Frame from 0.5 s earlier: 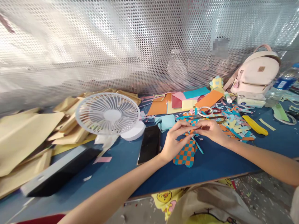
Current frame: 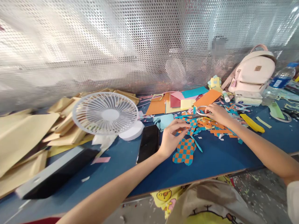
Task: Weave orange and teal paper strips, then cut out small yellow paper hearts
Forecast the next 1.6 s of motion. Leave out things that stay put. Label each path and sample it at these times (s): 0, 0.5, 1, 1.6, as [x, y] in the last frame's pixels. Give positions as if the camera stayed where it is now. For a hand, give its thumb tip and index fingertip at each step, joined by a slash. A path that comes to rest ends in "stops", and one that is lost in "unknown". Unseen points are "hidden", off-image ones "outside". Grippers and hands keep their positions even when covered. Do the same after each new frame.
thin white tape roll: [203, 111] [194, 114] [194, 115] [191, 120]
right hand: [206, 114]/[206, 115] [196, 120]/[200, 121] [194, 126]/[198, 126] [194, 124]/[191, 125]

